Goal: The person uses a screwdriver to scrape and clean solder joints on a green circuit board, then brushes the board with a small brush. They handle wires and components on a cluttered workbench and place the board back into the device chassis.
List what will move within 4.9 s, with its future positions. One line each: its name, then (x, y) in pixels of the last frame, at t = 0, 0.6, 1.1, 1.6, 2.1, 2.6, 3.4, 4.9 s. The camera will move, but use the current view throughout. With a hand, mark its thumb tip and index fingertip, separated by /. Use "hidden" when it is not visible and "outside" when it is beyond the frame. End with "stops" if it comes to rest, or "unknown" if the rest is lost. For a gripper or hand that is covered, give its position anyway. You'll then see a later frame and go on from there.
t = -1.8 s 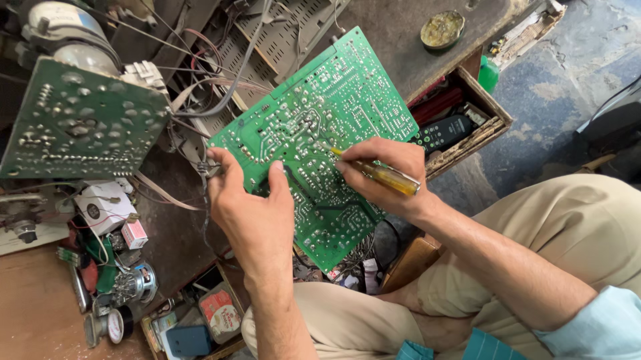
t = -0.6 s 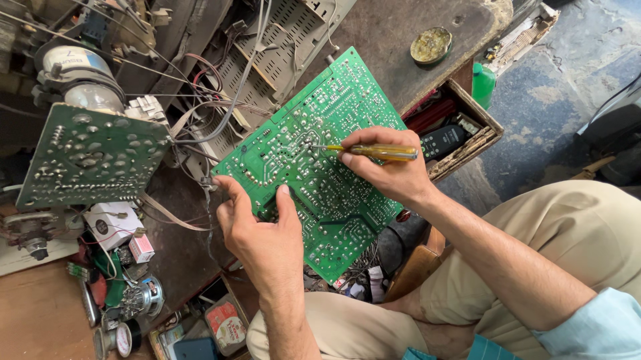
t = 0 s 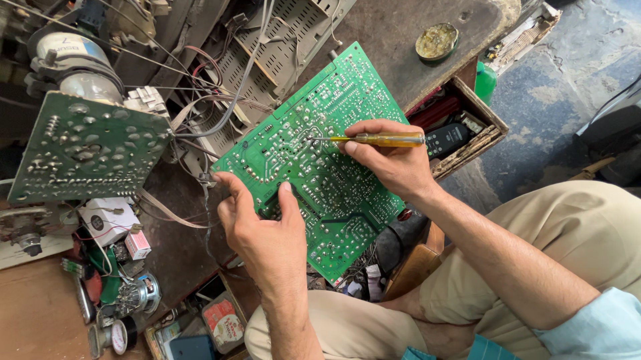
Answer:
yellow-handled screwdriver: (375, 139) (383, 132) (379, 87) (370, 102) (366, 100) (372, 102) (372, 131) (376, 124)
right hand: (353, 146)/(349, 133) (359, 135)/(357, 127) (354, 109)/(366, 78) (346, 126)/(359, 99) (337, 130)/(355, 96) (343, 127)/(361, 98) (340, 142)/(359, 123) (342, 137)/(362, 116)

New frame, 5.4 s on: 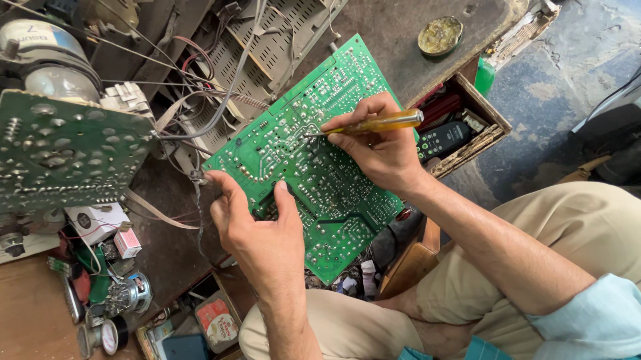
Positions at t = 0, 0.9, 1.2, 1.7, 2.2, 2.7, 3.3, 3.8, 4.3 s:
yellow-handled screwdriver: (371, 125) (371, 147) (366, 141) (378, 136) (348, 189) (343, 190) (343, 191) (343, 181) (339, 183)
right hand: (339, 136)/(360, 116) (338, 144)/(358, 134) (336, 145)/(357, 130) (340, 138)/(350, 126) (325, 183)/(325, 168) (325, 184)/(321, 178) (324, 185)/(321, 178) (325, 176)/(320, 169) (324, 183)/(313, 171)

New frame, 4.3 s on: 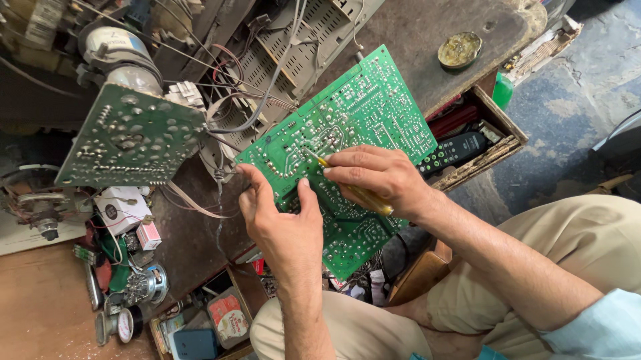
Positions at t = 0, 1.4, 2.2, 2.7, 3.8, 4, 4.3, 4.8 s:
yellow-handled screwdriver: (355, 186) (361, 136) (365, 100) (355, 105) (354, 102) (357, 100) (354, 103) (357, 156)
right hand: (340, 186)/(331, 173) (336, 137)/(334, 119) (341, 113)/(358, 90) (337, 116)/(354, 92) (333, 116)/(349, 91) (333, 115)/(350, 92) (331, 120)/(348, 96) (327, 147)/(345, 138)

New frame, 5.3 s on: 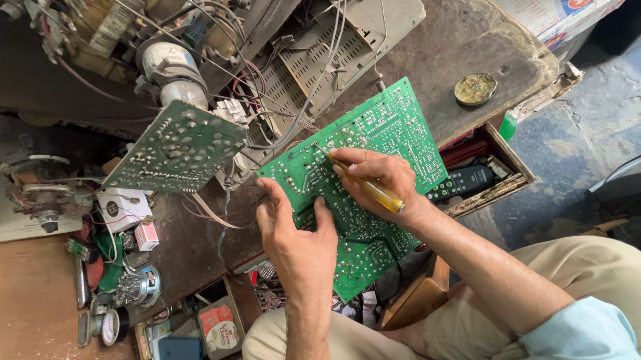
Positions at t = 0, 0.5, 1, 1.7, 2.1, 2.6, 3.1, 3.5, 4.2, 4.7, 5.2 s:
large green circuit board: (353, 184) (352, 183) (352, 184) (352, 183) (352, 181) (353, 182) (353, 182) (362, 180) (363, 189) stops
yellow-handled screwdriver: (365, 183) (364, 185) (353, 184) (358, 195) (358, 192) (357, 193) (385, 144) (374, 165) (366, 197) stops
left hand: (318, 202)/(260, 170) (317, 202)/(260, 170) (319, 204)/(261, 174) (318, 203)/(260, 172) (318, 201)/(260, 168) (316, 202)/(260, 170) (317, 200)/(259, 169) (308, 170)/(284, 147) (304, 158)/(294, 150) (302, 153)/(295, 149) (304, 153)/(297, 150)
right hand: (335, 169)/(358, 163) (334, 170)/(357, 165) (327, 174)/(346, 168) (336, 183)/(347, 175) (333, 175)/(355, 171) (334, 181)/(351, 173) (354, 145)/(359, 131) (348, 157)/(353, 147) (336, 175)/(351, 178) stops

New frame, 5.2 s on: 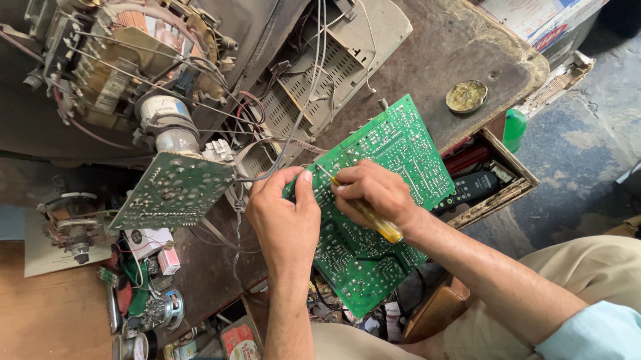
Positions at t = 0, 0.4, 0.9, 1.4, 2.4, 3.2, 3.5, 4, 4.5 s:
large green circuit board: (369, 202) (368, 202) (368, 201) (369, 202) (367, 202) (368, 201) (362, 199) (355, 200) (353, 199)
yellow-handled screwdriver: (365, 209) (372, 209) (365, 211) (373, 209) (367, 208) (364, 205) (427, 142) (445, 121) (452, 134)
left hand: (305, 172)/(299, 170) (305, 171)/(299, 169) (303, 172)/(298, 170) (305, 169)/(298, 167) (304, 171)/(298, 169) (305, 172)/(300, 170) (304, 169)/(297, 169) (294, 169)/(287, 169) (315, 218)/(297, 219)
right hand: (335, 188)/(348, 191) (340, 186)/(353, 191) (335, 191)/(347, 195) (340, 185)/(356, 191) (338, 187)/(350, 192) (332, 187)/(344, 189) (391, 123)/(404, 119) (463, 149)/(469, 130) (478, 185)/(478, 165)

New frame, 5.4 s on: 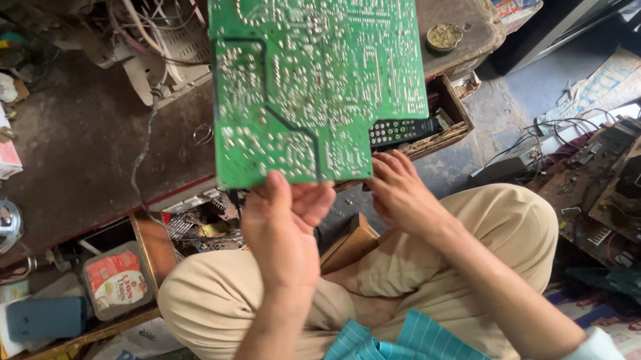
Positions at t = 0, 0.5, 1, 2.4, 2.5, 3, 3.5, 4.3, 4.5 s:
large green circuit board: (309, 75) (294, 77) (280, 84) (292, 80) (291, 79) (291, 79) (290, 76) (290, 78) (289, 82)
wooden tool drawer: (396, 130) (379, 162) (378, 178) (378, 178) (378, 178) (378, 178) (378, 178) (381, 175) (383, 170)
thin yellow-handled tool: hidden hidden hidden hidden hidden hidden (412, 113) (394, 229) (399, 228)
left hand: (275, 179)/(289, 180) (226, 153)/(257, 155) (194, 137)/(239, 138) (209, 144)/(247, 141) (211, 146)/(251, 143) (210, 147)/(249, 144) (207, 141)/(248, 138) (206, 142)/(245, 139) (208, 150)/(246, 146)
right hand: (378, 199)/(364, 174) (399, 219)/(386, 207) (407, 198)/(396, 181) (404, 131)/(389, 130) (407, 119)/(388, 122) (387, 122)/(391, 128) (441, 156)/(443, 107) (411, 225)/(399, 207) (416, 217)/(406, 206)

